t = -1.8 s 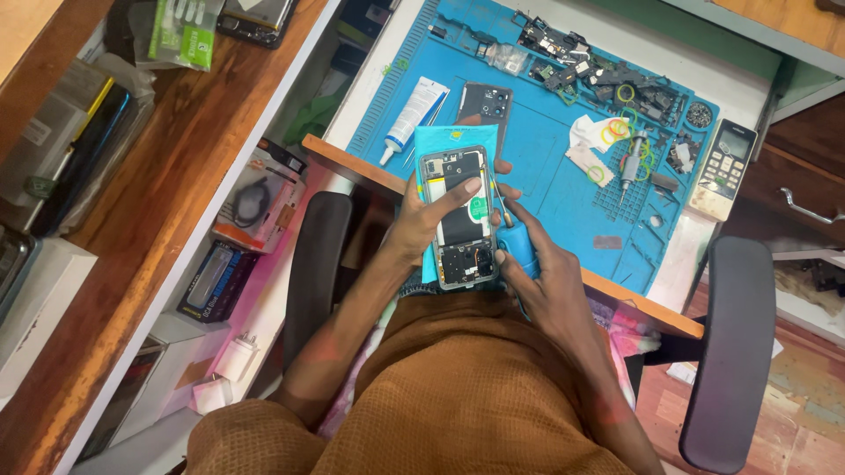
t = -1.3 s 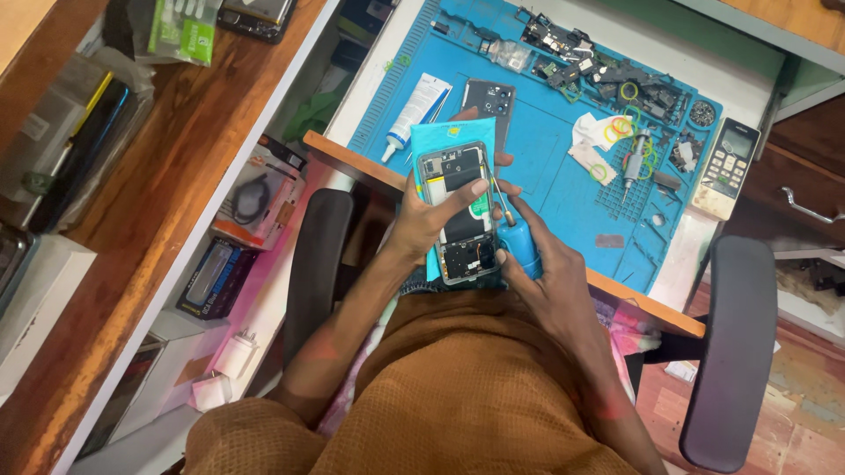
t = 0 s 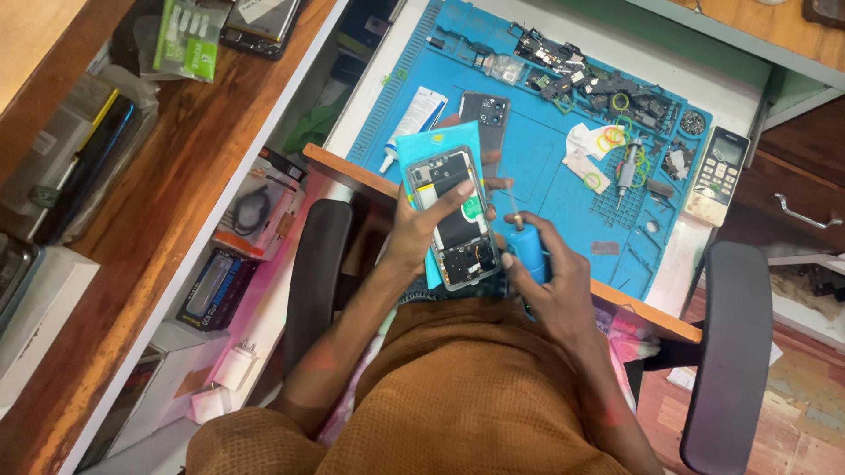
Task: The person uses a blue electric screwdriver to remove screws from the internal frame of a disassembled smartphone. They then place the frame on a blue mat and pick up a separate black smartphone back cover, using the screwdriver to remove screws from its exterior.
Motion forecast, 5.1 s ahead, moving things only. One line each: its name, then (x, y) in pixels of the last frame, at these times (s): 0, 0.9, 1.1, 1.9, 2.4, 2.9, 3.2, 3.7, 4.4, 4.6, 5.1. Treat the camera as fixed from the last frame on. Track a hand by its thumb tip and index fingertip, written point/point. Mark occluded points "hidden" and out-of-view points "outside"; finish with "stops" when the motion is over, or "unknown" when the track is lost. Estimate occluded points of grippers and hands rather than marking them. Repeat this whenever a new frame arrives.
opened smartphone frame with light blue backing sheet: (453, 216) (434, 201) (440, 203) (529, 260) (462, 180) (425, 163) (422, 162) (433, 168) (444, 176) (441, 177) (453, 188)
blue electric screwdriver: (527, 255) (513, 259) (519, 261) (624, 215) (566, 245) (462, 321) (463, 319) (464, 315) (462, 307) (463, 311) (470, 306)
left hand: (470, 185)/(456, 118) (437, 175)/(397, 114) (418, 165)/(397, 111) (498, 185)/(553, 236) (424, 162)/(483, 134) (376, 145)/(440, 118) (372, 145)/(436, 119) (388, 150)/(448, 117) (386, 161)/(465, 139) (385, 164)/(464, 140) (391, 179)/(485, 152)
right hand: (503, 256)/(512, 220) (473, 268)/(498, 227) (479, 265)/(504, 222) (589, 241)/(582, 176) (536, 244)/(542, 202) (445, 323)/(426, 294) (447, 319)/(427, 289) (447, 312)/(426, 283) (449, 304)/(429, 289) (449, 309)/(428, 297) (462, 305)/(439, 301)

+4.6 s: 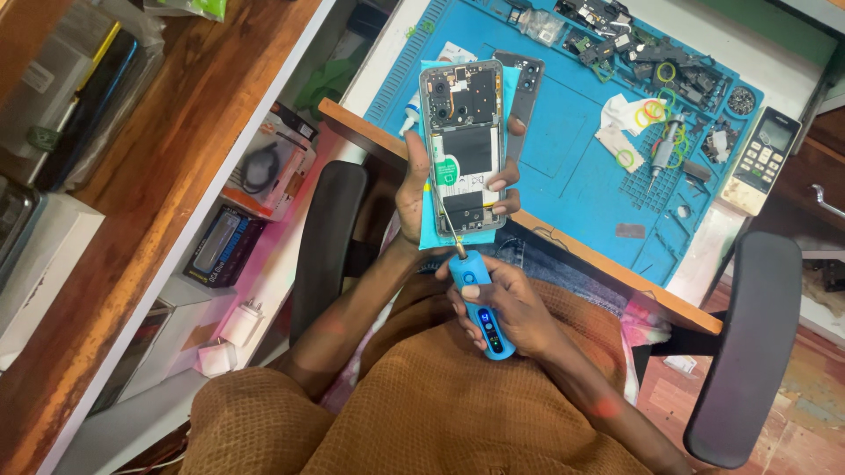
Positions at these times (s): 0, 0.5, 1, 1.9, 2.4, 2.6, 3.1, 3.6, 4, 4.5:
opened smartphone frame with light blue backing sheet: (465, 149) (478, 161) (480, 164) (490, 171) (489, 203) (500, 213) stops
blue electric screwdriver: (477, 292) (484, 287) (484, 286) (494, 282) (590, 243) (573, 266) (555, 275) (558, 271) stops
left hand: (405, 132)/(492, 110) (412, 148)/(514, 124) (414, 148)/(512, 125) (430, 148)/(529, 132) (484, 156)/(522, 195) (491, 162)/(532, 207) (500, 172)/(541, 211) (503, 170)/(541, 210) (496, 168)/(536, 210) (497, 171)/(529, 212)
right hand: (463, 289)/(441, 276) (477, 285)/(452, 280) (474, 287)/(451, 278) (486, 285)/(461, 279) (571, 267)/(577, 188) (563, 292)/(551, 207) (535, 290)/(534, 216) (537, 288)/(539, 214) (537, 285)/(540, 211) (540, 281)/(548, 206)

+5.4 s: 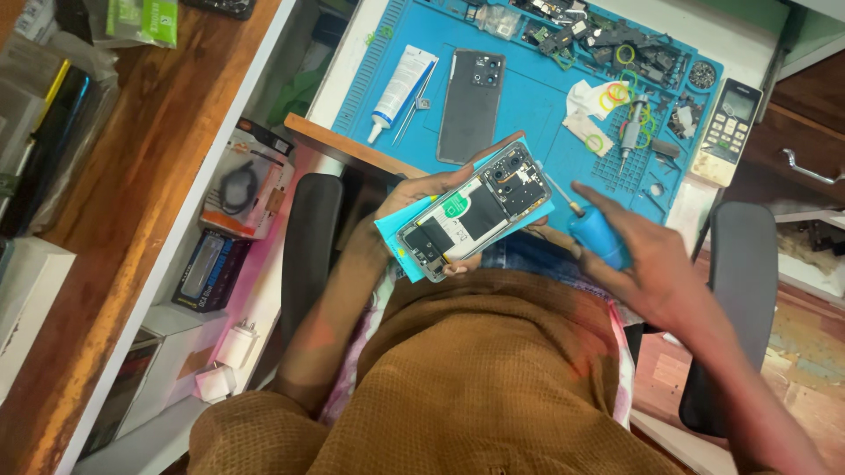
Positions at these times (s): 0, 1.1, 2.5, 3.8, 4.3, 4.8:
opened smartphone frame with light blue backing sheet: (473, 211) (478, 205) (480, 209) (479, 192) stops
blue electric screwdriver: (597, 236) (577, 229) (575, 229) (588, 240) (571, 235) (574, 236)
left hand: (456, 171)/(507, 183) (463, 165)/(507, 207) (463, 172)/(513, 185) (455, 156)/(518, 173) (458, 163)/(511, 209) (455, 160)/(510, 203)
right hand: (578, 258)/(579, 184) (556, 247)/(563, 190) (553, 241)/(562, 186) (564, 250)/(573, 198) (549, 241)/(560, 189) (550, 246)/(561, 195)

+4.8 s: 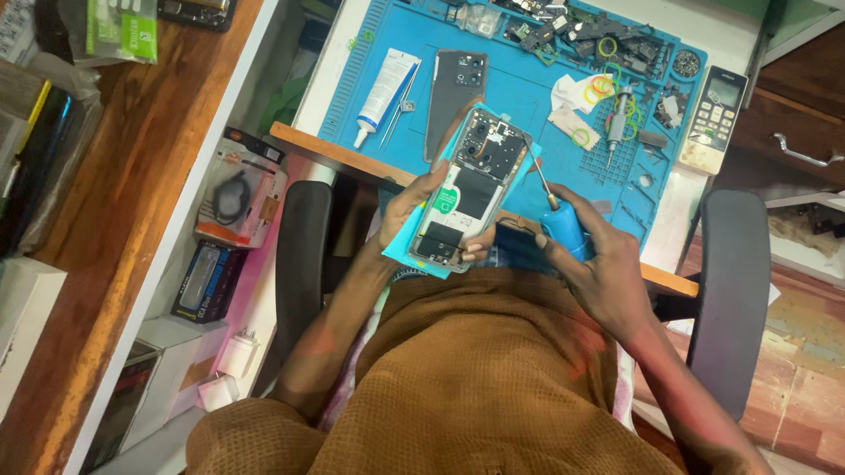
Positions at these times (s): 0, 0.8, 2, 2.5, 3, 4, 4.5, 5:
opened smartphone frame with light blue backing sheet: (469, 190) (475, 192) (476, 194) (478, 194) (479, 194) (477, 197) (481, 211) (482, 213)
blue electric screwdriver: (564, 231) (558, 231) (545, 239) (545, 239) (534, 246) (589, 234) (586, 230) (582, 231)
left hand: (441, 160)/(497, 201) (443, 166)/(506, 199) (444, 173)/(504, 204) (444, 176)/(505, 204) (446, 174)/(500, 202) (451, 163)/(517, 172) (453, 182)/(510, 202) (461, 180)/(512, 209)
right hand: (540, 242)/(549, 190) (536, 238)/(543, 187) (521, 241)/(533, 192) (519, 238)/(534, 189) (514, 243)/(525, 197) (560, 237)/(580, 179) (567, 250)/(571, 181) (560, 248)/(568, 191)

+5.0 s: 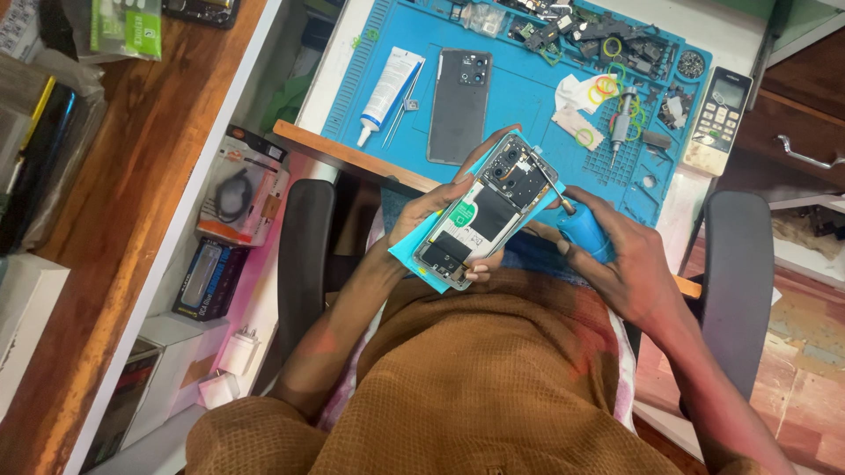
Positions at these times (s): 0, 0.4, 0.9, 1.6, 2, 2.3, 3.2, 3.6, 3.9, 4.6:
left hand: (462, 178)/(514, 208) (467, 179)/(516, 153) (463, 181)/(507, 146) (469, 177)/(515, 143) (468, 176)/(507, 133) (464, 173)/(508, 131) (469, 178)/(513, 219) (471, 179)/(513, 225) (469, 181)/(515, 219) (474, 183)/(521, 218)

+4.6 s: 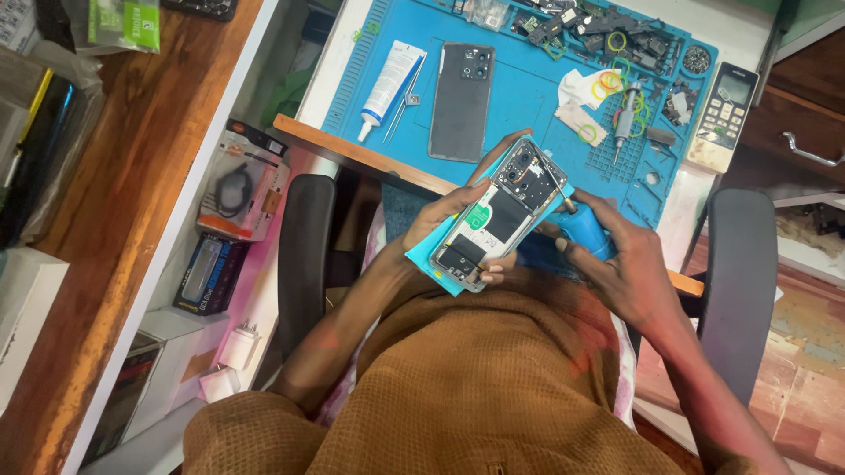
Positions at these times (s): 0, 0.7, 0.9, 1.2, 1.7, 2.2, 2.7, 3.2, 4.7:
opened smartphone frame with light blue backing sheet: (496, 215) (493, 225) (496, 225) (496, 221) (492, 229) (491, 235) (490, 235) (491, 235) (550, 121)
blue electric screwdriver: (584, 230) (606, 223) (600, 228) (594, 232) (603, 227) (624, 208) (624, 208) (624, 210) (651, 221)
left hand: (478, 181)/(525, 217) (483, 185)/(529, 230) (481, 186)/(530, 221) (483, 184)/(523, 233) (478, 194)/(526, 177) (486, 201)/(534, 177) (486, 200)/(535, 173) (487, 200)/(534, 175) (553, 118)/(550, 87)
right hand: (564, 244)/(574, 196) (587, 246)/(586, 180) (580, 250)/(583, 184) (576, 250)/(580, 189) (583, 249)/(585, 181) (606, 238)/(593, 171) (602, 234)/(593, 166) (601, 235)/(594, 168) (642, 200)/(632, 160)

